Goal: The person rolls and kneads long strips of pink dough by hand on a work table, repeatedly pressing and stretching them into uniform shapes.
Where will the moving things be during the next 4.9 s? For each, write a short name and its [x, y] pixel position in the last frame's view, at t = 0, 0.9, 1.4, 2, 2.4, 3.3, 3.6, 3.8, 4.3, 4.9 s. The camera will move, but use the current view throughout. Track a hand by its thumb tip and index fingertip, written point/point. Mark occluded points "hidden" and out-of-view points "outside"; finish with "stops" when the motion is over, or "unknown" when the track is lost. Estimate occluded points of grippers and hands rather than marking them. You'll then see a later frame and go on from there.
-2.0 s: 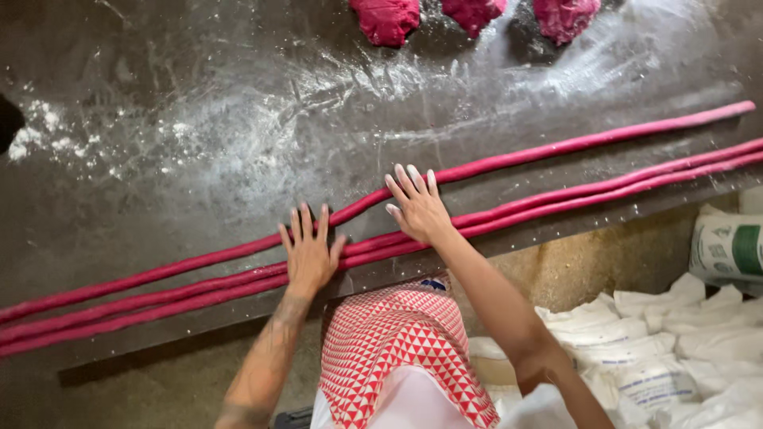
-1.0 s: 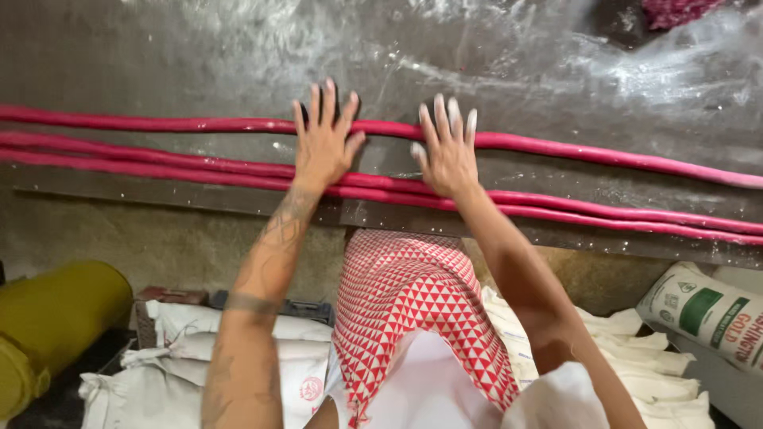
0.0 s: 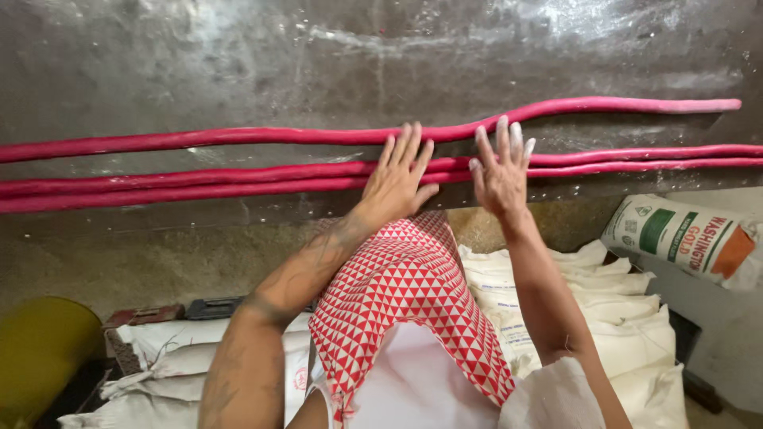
long pink dough rope: [370, 136] [361, 130] [371, 152] [396, 127] [443, 159] [502, 163] [530, 119] [540, 158] [564, 145] [566, 158]
left hand: [439, 195]/[433, 145] [437, 120]/[419, 76] [457, 196]/[447, 151] [469, 124]/[466, 84] [561, 159]/[542, 116] [626, 153]/[604, 108] [654, 91]/[669, 41] [641, 209]/[662, 164] [719, 117]/[732, 68] [597, 179]/[600, 142]
right hand: [471, 161]/[481, 127] [491, 131]/[499, 92] [517, 187]/[526, 154] [557, 99]/[570, 57] [604, 173]/[614, 137] [659, 162]/[683, 128] [715, 77]/[750, 37] [706, 179]/[724, 144] [749, 104]/outside [692, 202]/[719, 168]

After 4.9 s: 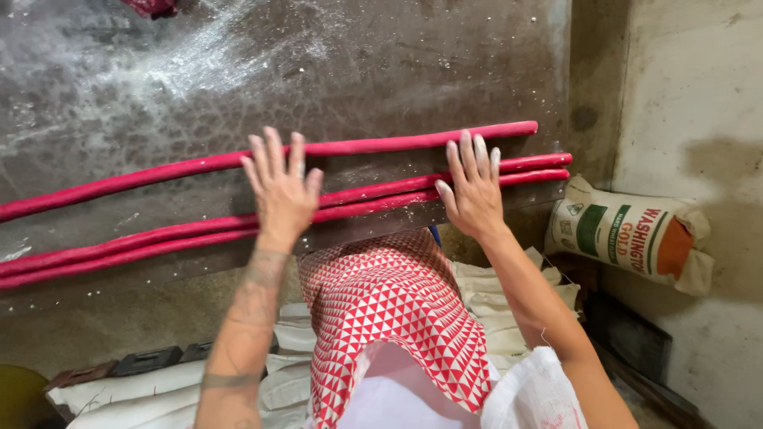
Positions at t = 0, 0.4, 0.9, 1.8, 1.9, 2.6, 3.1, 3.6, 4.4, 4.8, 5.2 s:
long pink dough rope: [265, 155] [241, 154] [86, 195] outside outside outside outside outside outside outside outside
left hand: [327, 171]/[305, 130] [315, 139]/[280, 103] [152, 263]/[118, 241] outside outside outside outside outside outside outside outside
right hand: [441, 178]/[455, 137] [427, 101]/[436, 57] [302, 208]/[297, 174] outside [11, 265]/outside outside outside outside outside outside [12, 184]/outside

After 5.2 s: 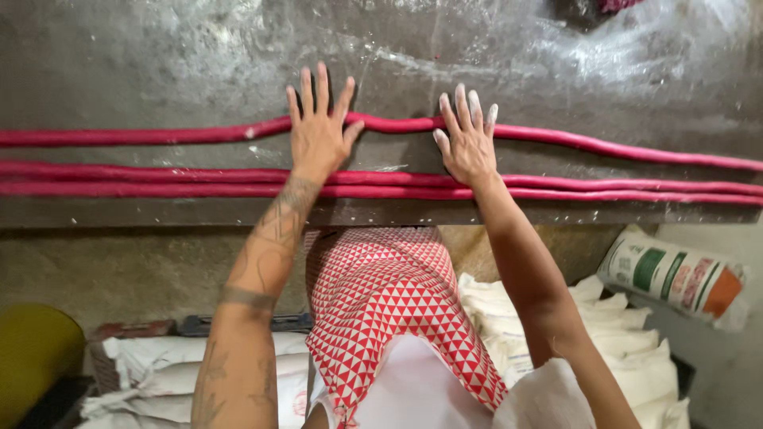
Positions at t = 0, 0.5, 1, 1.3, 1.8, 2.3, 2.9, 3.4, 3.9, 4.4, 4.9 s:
long pink dough rope: [381, 124] [395, 150] [447, 143] [473, 131] [483, 165] [481, 111] [481, 120] [488, 155] [511, 161] [509, 159] [504, 181]
left hand: [363, 124]/[349, 78] [401, 181]/[392, 139] [452, 183]/[444, 139] [508, 137]/[498, 92] [496, 198]/[483, 155] [523, 102]/[519, 61] [545, 91]/[525, 49] [564, 183]/[557, 140] [573, 197]/[579, 154] [605, 138]/[596, 97] [606, 252]/[618, 206]
right hand: [435, 134]/[445, 96] [444, 177]/[449, 140] [494, 185]/[499, 147] [548, 138]/[561, 102] [539, 199]/[541, 163] [590, 90]/[614, 50] [611, 103]/[634, 65] [611, 187]/[627, 152] [639, 183]/[657, 149] [651, 150]/[677, 118] [637, 238]/[657, 210]

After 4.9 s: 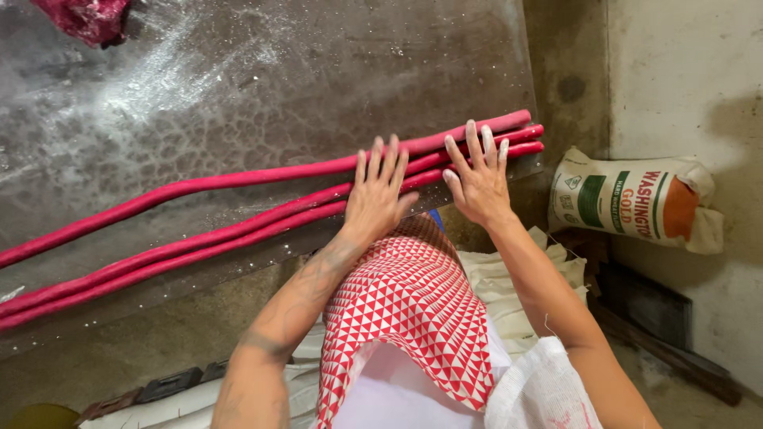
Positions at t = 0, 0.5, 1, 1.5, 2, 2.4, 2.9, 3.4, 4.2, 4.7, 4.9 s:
long pink dough rope: [265, 176] [270, 159] [275, 166] [265, 179] [259, 181] [251, 190] [278, 221] [250, 244] [163, 255] [90, 278] [67, 283]
left hand: [418, 199]/[403, 149] [417, 168]/[411, 120] [441, 111]/[422, 61] [431, 212]/[419, 164] [402, 217]/[399, 171] [322, 195]/[306, 154] [300, 234]/[275, 201] [244, 253]/[212, 231] [132, 271]/[105, 252] [33, 283]/[4, 266] [34, 290]/[12, 276]
right hand: [443, 172]/[446, 136] [443, 132]/[447, 91] [469, 81]/[478, 40] [451, 190]/[454, 151] [425, 184]/[428, 147] [489, 155]/[507, 123] [468, 198]/[466, 172] [344, 247]/[331, 219] [199, 269]/[177, 242] [129, 290]/[101, 261] [100, 290]/[69, 261]

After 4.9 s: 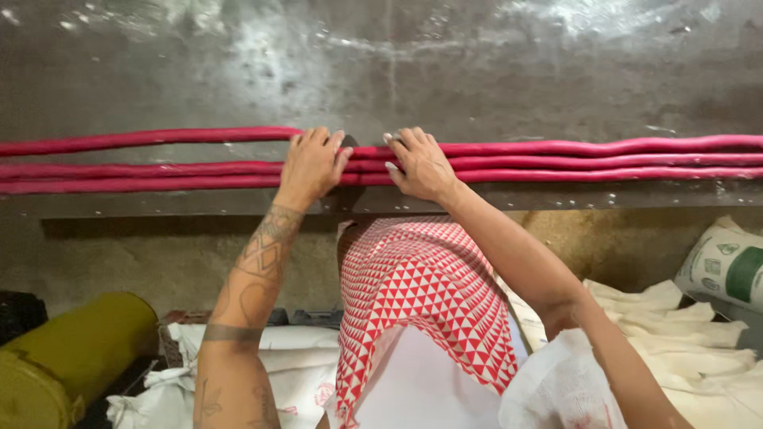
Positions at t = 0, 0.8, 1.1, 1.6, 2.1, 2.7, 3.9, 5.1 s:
long pink dough rope: [370, 153] [299, 142] [278, 137] [233, 128] [227, 131] [238, 128] [238, 129] [330, 113]
left hand: [347, 147]/[336, 131] [233, 127]/[229, 105] [200, 120]/[196, 105] [102, 109]/[105, 102] [32, 92]/[31, 88] [4, 92]/[4, 87] outside [332, 141]/[347, 114]
right hand: [389, 167]/[385, 136] [294, 152]/[289, 122] [255, 151]/[246, 117] [150, 138]/[140, 100] [81, 133]/[62, 90] [51, 125]/[40, 85] [38, 115]/[24, 86] [296, 331]/[305, 336]

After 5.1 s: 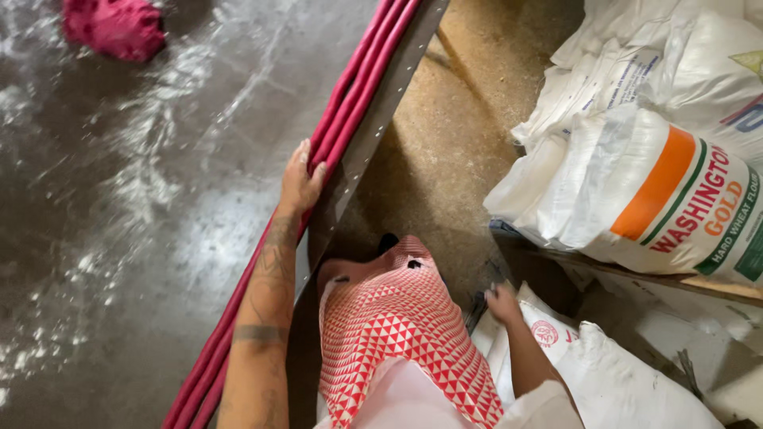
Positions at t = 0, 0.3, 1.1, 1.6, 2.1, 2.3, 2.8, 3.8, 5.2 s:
long pink dough rope: [304, 161] [316, 138] [324, 110] [325, 82] [334, 117] [340, 110] [291, 111] [316, 82] [316, 82]
left hand: [322, 161]/[306, 137] [335, 119]/[321, 96] [338, 74]/[344, 51] [341, 44]/[343, 23] [380, 15]/outside outside outside [479, 53]/[482, 62] [321, 142]/[317, 144]
right hand: [476, 280]/[487, 277] [465, 256]/[472, 246] [439, 301]/[446, 301] [476, 241]/[484, 242] [467, 220]/[470, 220] [469, 209]/[474, 213] [520, 92]/[525, 93] outside outside

